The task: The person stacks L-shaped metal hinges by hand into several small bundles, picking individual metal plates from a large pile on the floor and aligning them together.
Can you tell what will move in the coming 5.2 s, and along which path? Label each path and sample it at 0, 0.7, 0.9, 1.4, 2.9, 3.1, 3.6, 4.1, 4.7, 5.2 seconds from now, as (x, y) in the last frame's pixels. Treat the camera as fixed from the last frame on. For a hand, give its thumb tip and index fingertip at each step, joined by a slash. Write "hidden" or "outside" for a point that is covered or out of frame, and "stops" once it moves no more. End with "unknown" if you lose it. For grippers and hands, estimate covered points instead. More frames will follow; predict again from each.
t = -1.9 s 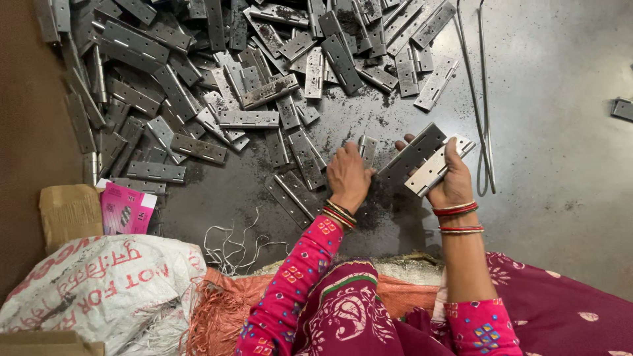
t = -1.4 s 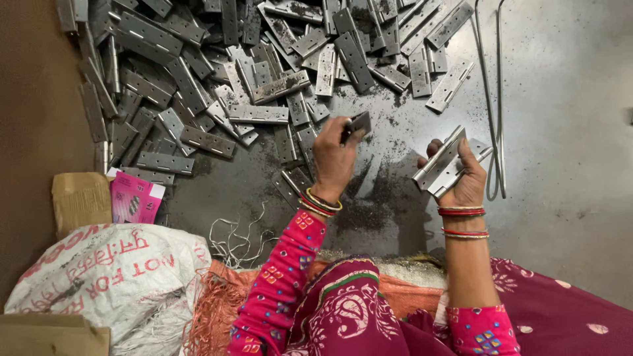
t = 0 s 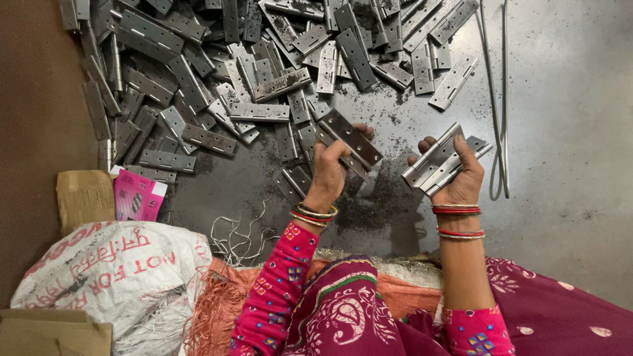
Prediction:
stack of steel hinges: (445, 161) (426, 152) (425, 166) (416, 168) (341, 210) (343, 209) (382, 188) (382, 185) (374, 185) (375, 188)
steel hinge: (349, 141) (410, 149) hidden hidden hidden hidden hidden hidden hidden hidden
steel hinge: (308, 146) (308, 146) (316, 143) (319, 153) hidden hidden hidden hidden hidden hidden
steel hinge: (295, 184) (295, 184) (295, 184) (295, 184) (301, 194) (294, 199) (246, 168) (257, 166) (277, 176) hidden
steel hinge: (210, 139) (210, 139) (210, 139) (210, 139) (210, 139) (210, 139) (210, 139) (210, 139) (210, 139) (195, 133)
left hand: (353, 142)/(357, 129) (412, 141)/(396, 134) (340, 142)/(315, 132) (312, 134)/(306, 135) (290, 170)/(279, 172) (294, 174)/(284, 180) (268, 180)/(260, 172) (262, 160)/(233, 164) (286, 163)/(287, 161) (235, 142)/(239, 121)
right hand: (459, 140)/(451, 133) (434, 141)/(417, 141) (429, 145)/(421, 147) (422, 145)/(412, 147) (325, 214)/(327, 210) (329, 212)/(330, 209) (367, 176)/(368, 174) (369, 175)/(369, 172) (364, 175)/(363, 170) (371, 178)/(366, 172)

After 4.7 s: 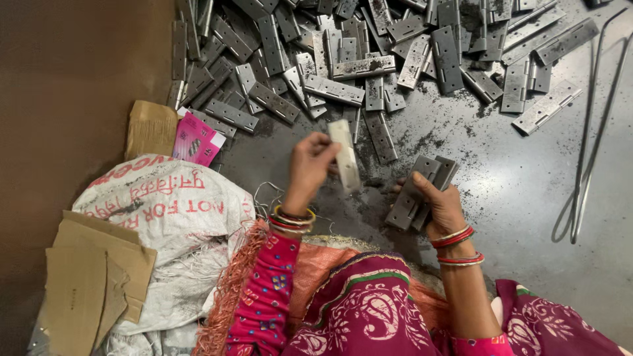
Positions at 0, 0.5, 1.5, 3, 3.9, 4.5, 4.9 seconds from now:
stack of steel hinges: (421, 193) (422, 196) (427, 193) (422, 197) (424, 196) (408, 199) (403, 200)
steel hinge: (274, 102) (263, 95) (269, 128) hidden hidden hidden hidden
steel hinge: (334, 90) (334, 90) (334, 90) (319, 108) (314, 135) (376, 204) (371, 203)
left hand: (338, 148)/(339, 146) (293, 114)/(303, 95) (265, 123)/(257, 124) (317, 120)/(311, 116) (310, 137)/(305, 124) (385, 212)/(380, 190) (379, 204)/(375, 184)
right hand: (415, 179)/(414, 174) (421, 185)/(416, 178) (432, 181)/(422, 176) (420, 184)/(413, 178) (424, 183)/(416, 177) (399, 187)/(400, 181) (394, 188)/(394, 183)

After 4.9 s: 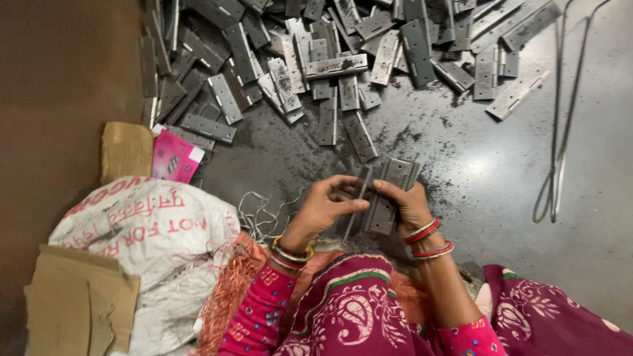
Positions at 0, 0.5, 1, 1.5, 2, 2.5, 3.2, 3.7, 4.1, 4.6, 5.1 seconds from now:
stack of steel hinges: (390, 196) (464, 169) outside hidden hidden hidden hidden hidden hidden hidden hidden
steel hinge: (327, 119) (327, 119) (327, 119) (327, 119) (330, 111) (331, 117) (375, 175) (323, 139) (264, 151) (260, 163) (273, 153)
steel hinge: (360, 136) (360, 136) (360, 136) (356, 128) (362, 134) (409, 124) (412, 164) (448, 163) (522, 167) (360, 170) (327, 195)
left hand: (366, 203)/(361, 183) (391, 176)/(386, 154) (317, 166)/(313, 156) (336, 133)/(320, 125) (334, 128)/(316, 114) (331, 128)/(321, 122) (384, 176)/(367, 163) (330, 137)/(327, 137) (251, 134)/(267, 140) (258, 155)/(262, 152) (274, 144)/(276, 143)
right hand: (380, 185)/(380, 180) (484, 157)/(474, 149) outside (359, 143)/(374, 133) (375, 143)/(384, 142) (417, 135)/(423, 134) (401, 159)/(414, 149) (440, 145)/(441, 149) (518, 159)/(532, 166) (383, 179)/(384, 176) (361, 190)/(348, 184)

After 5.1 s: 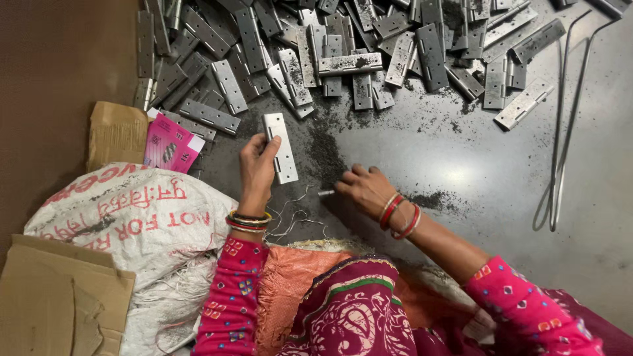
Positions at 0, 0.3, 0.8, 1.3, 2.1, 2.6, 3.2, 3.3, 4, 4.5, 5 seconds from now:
steel hinge: (281, 147) (269, 114) (282, 102) hidden hidden hidden hidden hidden hidden hidden hidden
steel hinge: (331, 194) (378, 60) (335, 42) hidden hidden hidden hidden hidden hidden hidden hidden
bundle of steel hinges: hidden hidden hidden (321, 72) (366, 98) (421, 160) (433, 138) (417, 145) (419, 147) (416, 154) (416, 144)
left hand: (275, 138)/(276, 137) (269, 101)/(264, 110) (297, 89)/(271, 96) (318, 88)/(298, 94) (368, 125)/(356, 107) (408, 170)/(415, 116) (419, 162)/(416, 108) (415, 163)/(412, 109) (415, 168)/(411, 137) (416, 169)/(418, 121) (403, 160)/(413, 121)
right hand: (358, 190)/(346, 184) (378, 69)/(384, 64) (326, 50)/(352, 33) (324, 63)/(354, 65) (373, 110)/(375, 107) (417, 172)/(431, 138) (426, 156)/(455, 114) (413, 153)/(432, 120) (417, 136)/(434, 129) (394, 167)/(432, 126) (404, 159)/(437, 124)

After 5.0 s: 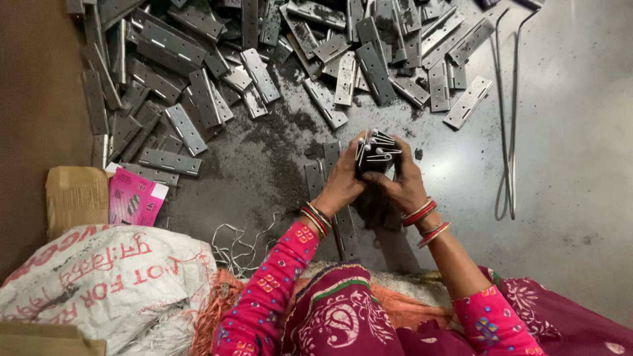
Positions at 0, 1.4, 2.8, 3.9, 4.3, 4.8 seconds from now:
large bundle of steel hinges: hidden hidden hidden (379, 78) (376, 109) (380, 139)
left hand: (370, 171)/(370, 133) (340, 224)/(342, 219) (317, 196)/(306, 186) (365, 79)/(321, 60) (372, 114)/(341, 96) (382, 147)/(368, 137)
right hand: (370, 170)/(394, 133) (416, 177)/(433, 172) (330, 182)/(345, 166) (397, 41)/(413, 35) (386, 89)/(392, 97) (385, 126)/(396, 122)

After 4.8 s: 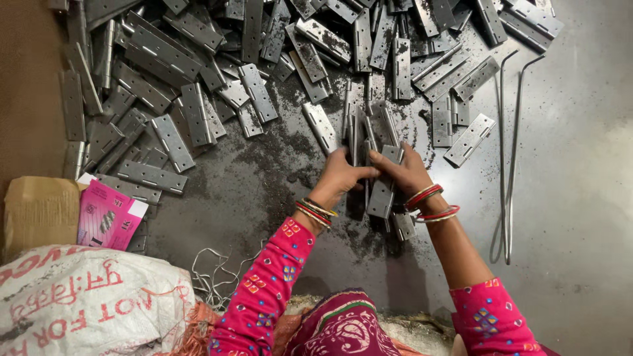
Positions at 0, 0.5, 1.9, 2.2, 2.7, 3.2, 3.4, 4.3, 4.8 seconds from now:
large bundle of steel hinges: (376, 163) (376, 186) (405, 154) (395, 189) (398, 181) (418, 196) (423, 194) (433, 201) (438, 223)
left hand: (378, 172)/(364, 159) (372, 207)/(365, 176) (384, 186)/(384, 142) (386, 215)/(386, 157) (394, 209)/(392, 169) (409, 212)/(413, 172) (412, 209)/(418, 171) (422, 212)/(433, 179) (425, 239)/(448, 184)
right hand: (382, 150)/(392, 146) (379, 188)/(389, 167) (398, 181)/(409, 162) (380, 229)/(405, 154) (397, 196)/(403, 173) (404, 215)/(414, 185) (414, 206)/(424, 183) (419, 215)/(429, 197) (419, 244)/(449, 188)

